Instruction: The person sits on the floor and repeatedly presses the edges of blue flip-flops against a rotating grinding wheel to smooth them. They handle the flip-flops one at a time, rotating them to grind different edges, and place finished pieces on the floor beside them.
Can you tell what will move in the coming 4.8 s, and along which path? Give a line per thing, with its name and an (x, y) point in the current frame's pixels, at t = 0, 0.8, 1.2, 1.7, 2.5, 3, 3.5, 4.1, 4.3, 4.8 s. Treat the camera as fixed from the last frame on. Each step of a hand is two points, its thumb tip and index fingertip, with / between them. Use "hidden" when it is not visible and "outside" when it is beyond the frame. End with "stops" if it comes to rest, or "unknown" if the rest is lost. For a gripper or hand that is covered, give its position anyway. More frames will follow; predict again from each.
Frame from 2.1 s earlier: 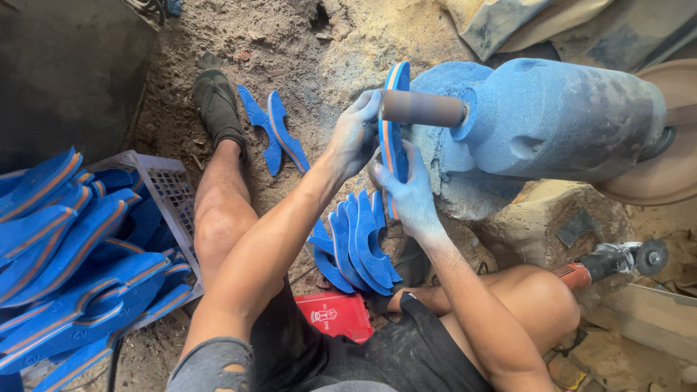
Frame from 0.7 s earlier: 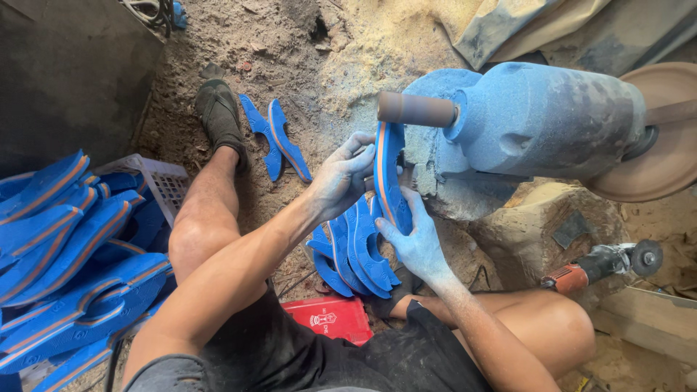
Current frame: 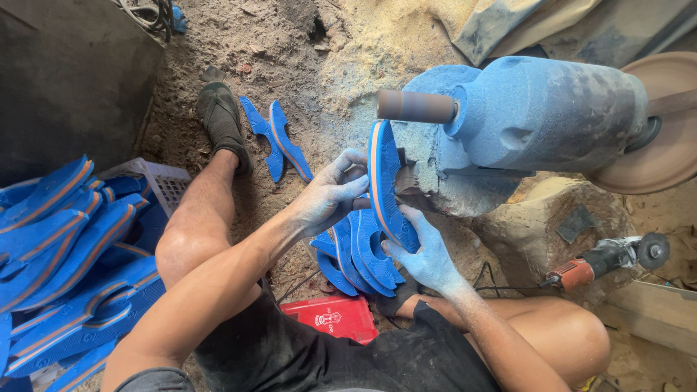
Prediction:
blue flip-flop sole with orange stripe: (384, 189) (380, 130) (385, 137) (388, 158) (378, 182) (374, 177) (339, 179) (387, 180) (392, 149) (391, 121)
left hand: (367, 178)/(374, 164) (358, 82)/(360, 83) (363, 88)/(368, 88) (375, 126)/(381, 115) (379, 156)/(387, 139) (378, 169)/(388, 149) (381, 204)/(386, 188) (377, 119)/(391, 115) (381, 104)/(393, 99) (377, 67)/(394, 68)
right hand: (385, 246)/(395, 208) (369, 147)/(370, 145) (369, 159)/(372, 152) (358, 200)/(367, 179) (339, 221)/(348, 207) (382, 206)/(381, 177) (391, 205)/(399, 178) (365, 205)/(370, 206) (370, 184)/(377, 190) (370, 148)/(376, 152)

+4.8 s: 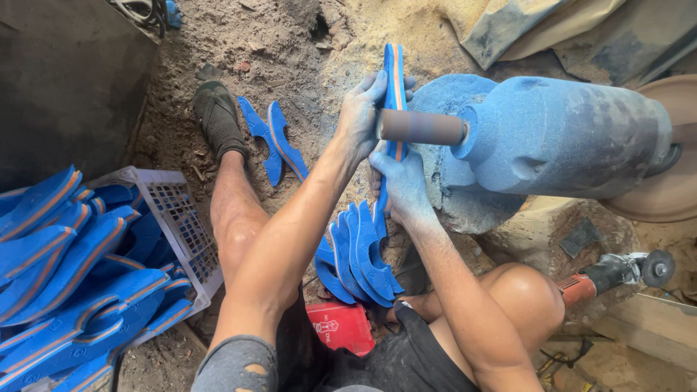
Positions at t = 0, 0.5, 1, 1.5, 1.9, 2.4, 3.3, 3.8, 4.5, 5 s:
blue flip-flop sole with orange stripe: (394, 128) (395, 136) (396, 164) (395, 173) (393, 184) (396, 188) (396, 184) (394, 186) (393, 136) (393, 133)
left hand: (381, 71)/(399, 72) (382, 89)/(401, 87) (387, 127)/(402, 124) (387, 137)/(403, 133) (385, 151)/(399, 139) (388, 165)/(405, 152) (387, 168)/(399, 153) (388, 166)/(400, 150) (377, 83)/(395, 85) (380, 82)/(398, 82)
right hand: (372, 157)/(379, 162) (372, 179)/(378, 184) (370, 210)/(374, 218) (369, 219)/(373, 227) (368, 228)/(370, 239) (367, 236)/(368, 243) (362, 233)/(367, 229) (362, 237)/(366, 231) (371, 173)/(377, 172) (371, 176)/(377, 173)

